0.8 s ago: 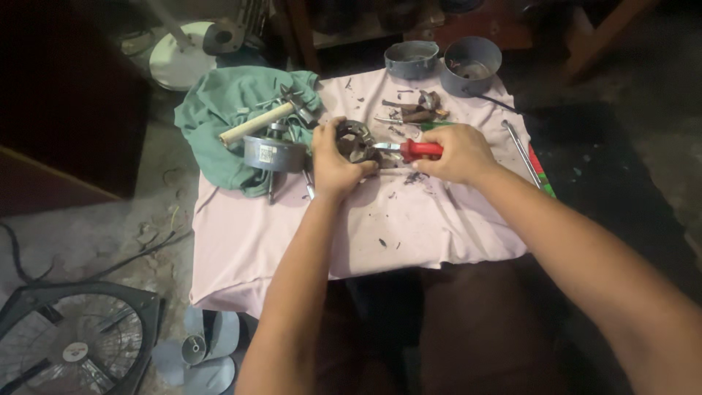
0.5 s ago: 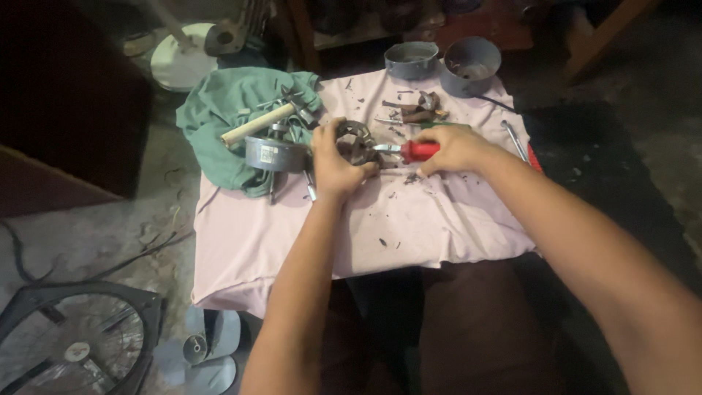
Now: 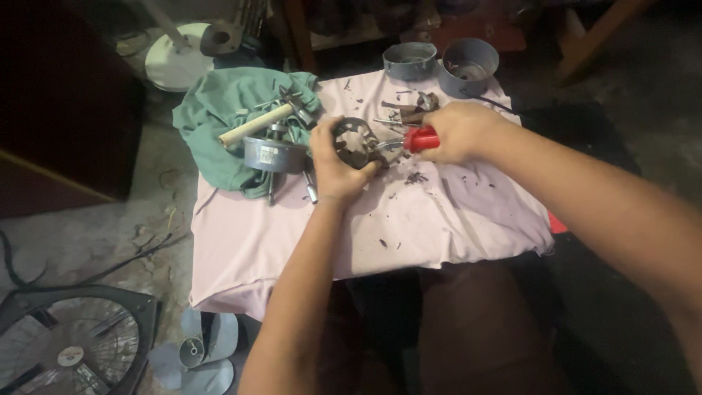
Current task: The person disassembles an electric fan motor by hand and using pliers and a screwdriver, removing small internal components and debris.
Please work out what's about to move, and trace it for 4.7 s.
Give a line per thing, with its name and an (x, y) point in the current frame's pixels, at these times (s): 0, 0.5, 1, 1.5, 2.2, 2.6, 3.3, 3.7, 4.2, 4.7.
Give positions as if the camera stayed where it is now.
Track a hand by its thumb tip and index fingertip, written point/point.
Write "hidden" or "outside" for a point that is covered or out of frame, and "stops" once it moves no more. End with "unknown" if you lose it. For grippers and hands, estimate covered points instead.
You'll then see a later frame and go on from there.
red-handled pliers: (416, 139) (414, 143) (415, 136) (424, 139) (421, 158) stops
green-handled screwdriver: (412, 124) (412, 124) (412, 124) (412, 124) (425, 126) (425, 126) (414, 131) (406, 158) (414, 161) (380, 150)
round dark motor stator: (354, 143) (354, 144) (356, 146) (365, 150) (367, 148) (357, 146) (358, 147) (361, 148) (368, 148) (359, 146)
left hand: (373, 162)/(340, 120) (373, 164)/(341, 120) (377, 169)/(344, 122) (377, 174)/(360, 125) (386, 174)/(357, 119) (376, 158)/(346, 120) (377, 160)/(355, 129) (378, 162)/(356, 129) (389, 178)/(348, 125) (379, 166)/(349, 129)
right hand: (425, 162)/(435, 138) (420, 175)/(439, 141) (422, 151)/(424, 125) (422, 152)/(437, 127) (443, 130)/(448, 120) (449, 133)/(449, 121) (456, 101)/(450, 101) (431, 150)/(441, 132) (431, 173)/(424, 147) (384, 159)/(389, 145)

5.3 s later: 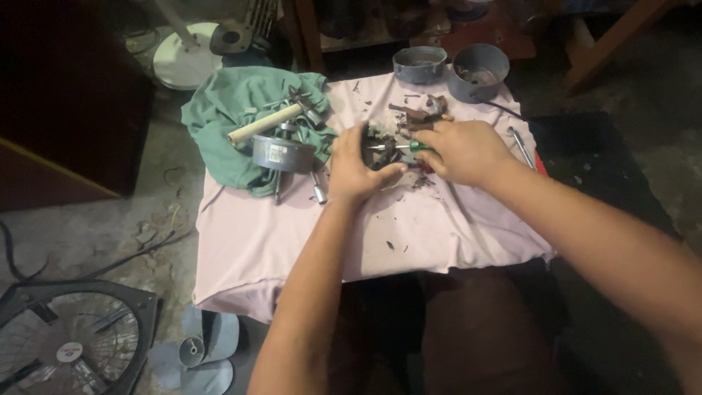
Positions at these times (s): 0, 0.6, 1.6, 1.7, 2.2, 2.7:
green-handled screwdriver: (411, 146) (405, 133) (405, 129) (409, 130) (408, 131) (401, 105)
left hand: (403, 170)/(366, 123) (397, 162)/(358, 125) (401, 171)/(374, 125) (402, 167)/(376, 124) (399, 164)/(381, 124) (399, 157)/(374, 119)
right hand: (422, 158)/(421, 139) (420, 119)/(430, 103) (431, 94)/(433, 96) (434, 96)/(437, 99) (419, 92)/(432, 97) (390, 79)/(405, 78)

